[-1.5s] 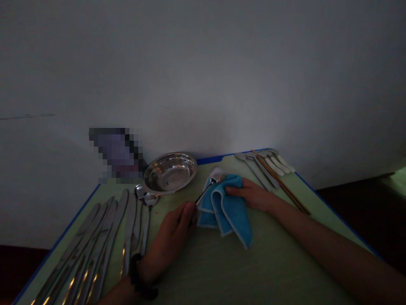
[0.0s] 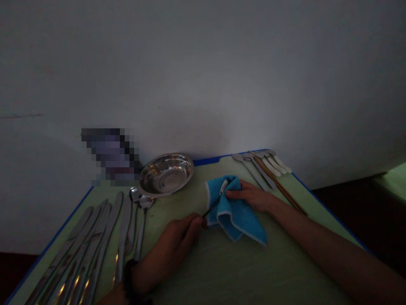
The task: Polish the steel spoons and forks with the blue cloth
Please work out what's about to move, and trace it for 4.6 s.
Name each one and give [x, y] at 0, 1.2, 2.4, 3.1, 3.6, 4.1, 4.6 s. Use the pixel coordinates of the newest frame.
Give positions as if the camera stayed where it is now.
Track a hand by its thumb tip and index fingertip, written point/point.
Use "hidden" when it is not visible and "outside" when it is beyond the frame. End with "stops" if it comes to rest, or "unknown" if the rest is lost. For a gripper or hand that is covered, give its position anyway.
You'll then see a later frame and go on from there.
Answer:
blue cloth: [233, 210] [227, 205] [232, 202] [227, 216] [232, 207] [224, 219] [227, 212]
small steel spoon: [213, 208] [209, 204] [211, 205] [206, 223] [210, 205] [208, 201] [206, 197]
left hand: [202, 220]/[204, 234] [199, 218]/[199, 236] [204, 223]/[198, 247] [207, 228]/[203, 247] [199, 218]/[194, 243] [207, 229]/[205, 242] [198, 214]/[194, 238]
right hand: [226, 195]/[220, 194] [228, 179]/[224, 187] [229, 180]/[224, 185] [215, 192]/[224, 199] [226, 191]/[221, 191] [215, 191]/[223, 198] [223, 193]/[219, 193]

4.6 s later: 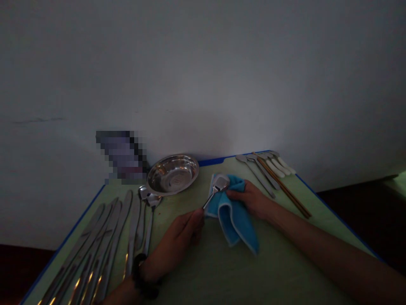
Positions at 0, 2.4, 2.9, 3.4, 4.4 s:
blue cloth: [232, 210] [245, 259] [246, 260] stops
small steel spoon: [211, 196] [242, 177] [241, 177] [242, 177] hidden
left hand: [204, 212]/[200, 235] [222, 252]/[229, 235] stops
right hand: [227, 192]/[224, 192] [236, 169]/[243, 173] [241, 176]/[250, 181] [241, 181]/[250, 192] unknown

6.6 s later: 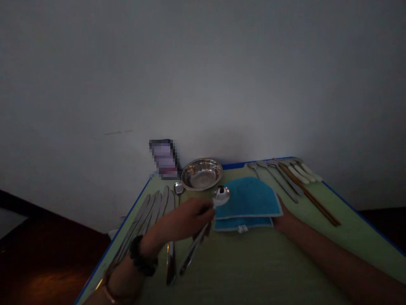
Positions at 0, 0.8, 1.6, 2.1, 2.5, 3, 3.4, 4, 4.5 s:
blue cloth: [246, 203] hidden [240, 210] [234, 201] [234, 209] [245, 197] [246, 195] [239, 202] [244, 195]
round steel soup spoon: [206, 226] [228, 221] [227, 220] [236, 204] [242, 194] [233, 198] [233, 195] [234, 200] [235, 209]
left hand: [218, 213]/[212, 228] [234, 211]/[232, 223] [234, 213]/[235, 223] [232, 222]/[238, 222] [224, 216]/[228, 213] [231, 208]/[233, 220] [227, 204]/[232, 207] [232, 209]/[234, 214] [236, 220]/[235, 225]

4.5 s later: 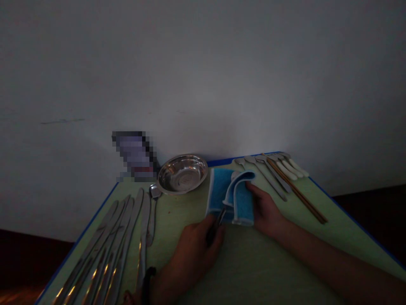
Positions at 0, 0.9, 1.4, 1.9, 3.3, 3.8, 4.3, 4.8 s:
blue cloth: [232, 197] [232, 201] [232, 200] [231, 204] [229, 204] [229, 205] [245, 207] [243, 212]
round steel soup spoon: [221, 215] [221, 203] [220, 202] [219, 202] [217, 198] [220, 203] [215, 198] [202, 194]
left hand: [222, 227]/[221, 233] [219, 221]/[215, 230] [214, 218]/[212, 208] [215, 215]/[211, 214] [214, 212]/[213, 219] [217, 216]/[219, 226] [213, 214]/[212, 225] [213, 212]/[209, 224]
right hand: [242, 184]/[232, 182] [246, 189]/[245, 192] [246, 187]/[246, 190] [243, 189]/[241, 193] [241, 188]/[235, 192] [241, 194]/[235, 197] [239, 184]/[228, 195] [256, 171]/[233, 177]

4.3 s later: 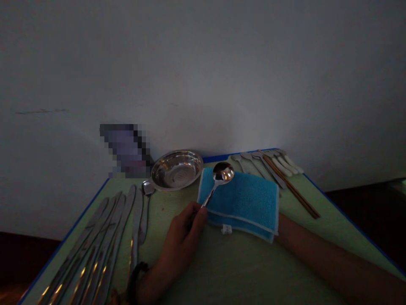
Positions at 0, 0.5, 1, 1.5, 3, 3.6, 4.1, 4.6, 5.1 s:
blue cloth: [240, 203] [238, 208] [233, 206] [233, 203] [231, 211] [240, 226] [245, 208] [228, 188] [225, 194]
round steel soup spoon: [210, 195] [197, 190] [199, 191] [200, 193] [197, 190] [194, 188] [211, 199] [215, 203] [211, 219]
left hand: [207, 210]/[206, 222] [207, 209]/[203, 221] [207, 209]/[200, 219] [208, 210]/[204, 220] [206, 208]/[205, 220] [205, 207]/[202, 218] [209, 212]/[208, 228] [213, 217]/[210, 229] [214, 225]/[214, 230]
right hand: [234, 180]/[223, 191] [251, 167]/[229, 173] [234, 238]/[236, 222] [236, 225]/[238, 222] [231, 238]/[232, 237] [237, 213]/[233, 204] [236, 190]/[232, 186] [234, 189]/[232, 178] [233, 186]/[228, 185]

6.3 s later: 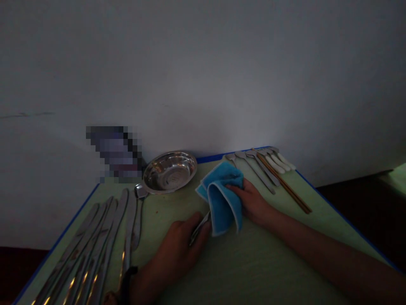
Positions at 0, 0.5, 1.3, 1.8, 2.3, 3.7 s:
blue cloth: [222, 196] [224, 208] [231, 193] [230, 194] [231, 194] [233, 232]
round steel soup spoon: [205, 219] [198, 210] [204, 198] [202, 203] [205, 206] [198, 214]
left hand: [210, 227]/[208, 238] [179, 201]/[187, 228] [178, 213]/[185, 231] [181, 218]/[181, 237] [190, 219]/[192, 243] [181, 200]/[182, 225]
right hand: [227, 185]/[224, 179] [223, 197]/[218, 188] [234, 174]/[229, 176] [231, 178]/[225, 174] [231, 177]/[227, 179] [222, 223]/[217, 223]

